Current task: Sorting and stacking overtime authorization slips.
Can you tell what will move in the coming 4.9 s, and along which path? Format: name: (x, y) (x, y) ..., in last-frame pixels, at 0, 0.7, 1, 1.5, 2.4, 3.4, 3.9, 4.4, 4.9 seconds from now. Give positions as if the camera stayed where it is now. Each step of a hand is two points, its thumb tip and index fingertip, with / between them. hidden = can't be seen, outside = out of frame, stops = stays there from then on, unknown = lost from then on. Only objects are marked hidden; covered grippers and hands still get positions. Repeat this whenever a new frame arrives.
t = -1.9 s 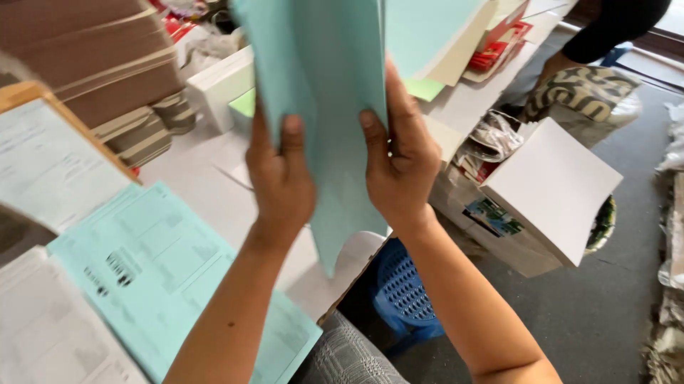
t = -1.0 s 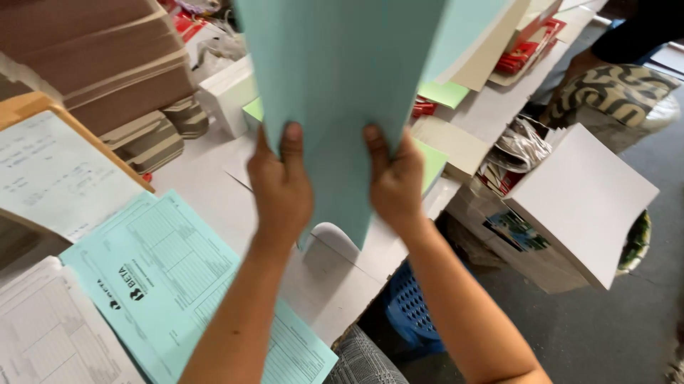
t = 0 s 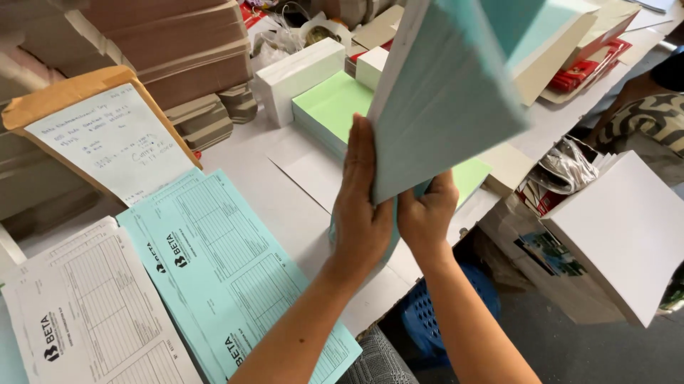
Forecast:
stack of blue and white slips: (438, 107) (412, 102) (417, 98) (402, 84) (419, 94) (429, 101) (396, 116) (405, 110) (402, 95)
left hand: (389, 169)/(353, 120) (371, 150)/(345, 103) (366, 158)/(315, 106) (341, 141)/(334, 130) (362, 182)/(341, 139) (389, 206)/(361, 164) (343, 174)/(324, 139) (346, 186)/(298, 145) (349, 183)/(323, 145)
right hand: (406, 166)/(422, 143) (414, 144)/(410, 124) (403, 157)/(462, 113) (415, 138)/(405, 144) (420, 162)/(414, 144) (403, 180)/(406, 166) (415, 174)/(433, 138) (402, 181)/(432, 148) (414, 165)/(412, 154)

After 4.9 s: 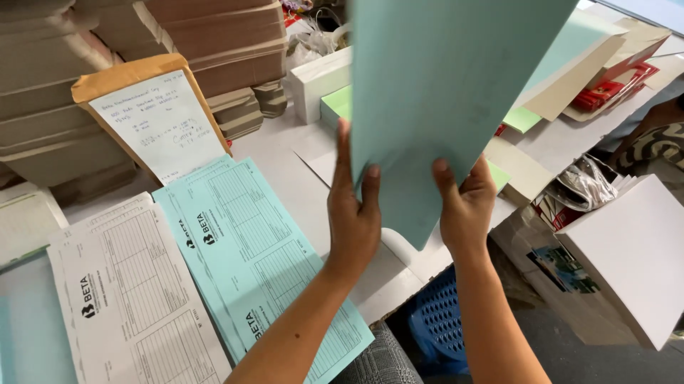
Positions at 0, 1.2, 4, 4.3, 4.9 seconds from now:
stack of blue and white slips: (433, 96) (265, 351) (227, 335) (266, 298) (261, 332)
left hand: (376, 175)/(354, 139) outside outside outside outside/(110, 375)
right hand: (440, 162)/(437, 153) (242, 317)/(243, 298) unknown

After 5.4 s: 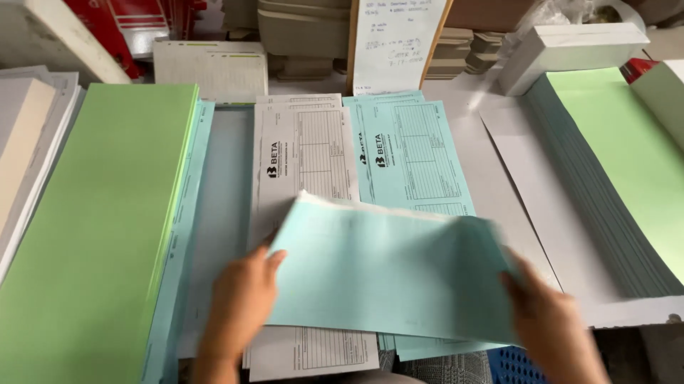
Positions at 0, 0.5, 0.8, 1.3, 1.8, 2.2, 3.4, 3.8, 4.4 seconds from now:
stack of blue and white slips: (390, 272) (405, 273) (402, 266) (394, 271) (392, 269) (364, 265) (390, 285) (401, 284) (413, 280)
left hand: (278, 256)/(269, 241) (243, 299)/(187, 242) (242, 283)/(208, 251) (245, 286)/(187, 241) (264, 251)/(240, 232) (278, 257)/(261, 241) (239, 291)/(239, 256) (240, 289)/(242, 255) (250, 290)/(242, 263)
right hand: (510, 279)/(517, 257) (567, 300)/(593, 252) (575, 295)/(653, 241) (558, 284)/(601, 246) (521, 253)/(529, 246) (468, 276)/(475, 239) unknown

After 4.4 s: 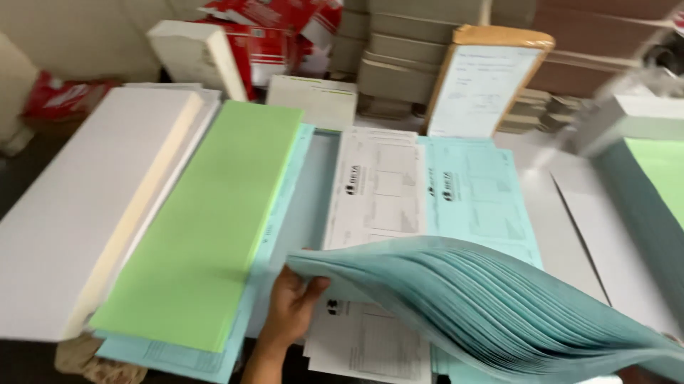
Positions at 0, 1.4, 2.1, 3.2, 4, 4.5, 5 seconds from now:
stack of blue and white slips: (476, 309) (408, 297) (475, 292) (431, 311) (459, 296) (439, 287) (420, 291)
left hand: (329, 279)/(325, 255) (323, 281)/(312, 268) (425, 338)/(403, 287) (355, 293)/(334, 248) (308, 299)/(298, 272) unknown
right hand: (632, 350)/(640, 338) (439, 297)/(464, 248) (429, 274)/(428, 261) (529, 305)/(537, 276) (618, 347)/(619, 340) (590, 341)/(600, 326) (582, 332)/(584, 319)

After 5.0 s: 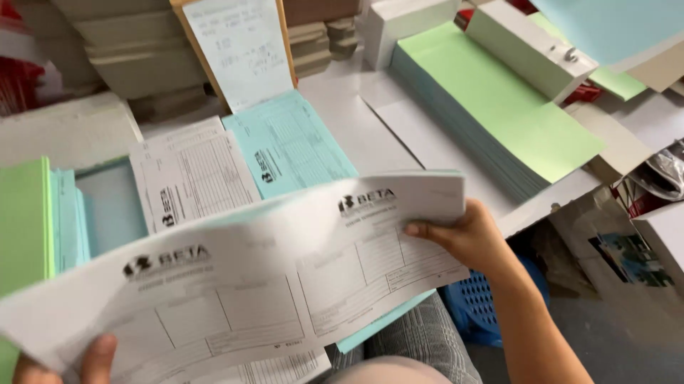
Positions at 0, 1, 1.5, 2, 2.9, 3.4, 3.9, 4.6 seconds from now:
stack of blue and white slips: (273, 277) (293, 283) (282, 293) (285, 294) (291, 284) stops
right hand: (410, 230)/(411, 216) (392, 233)/(399, 225) (462, 211)/(438, 218) (471, 218)/(462, 223) (463, 222)/(461, 233) stops

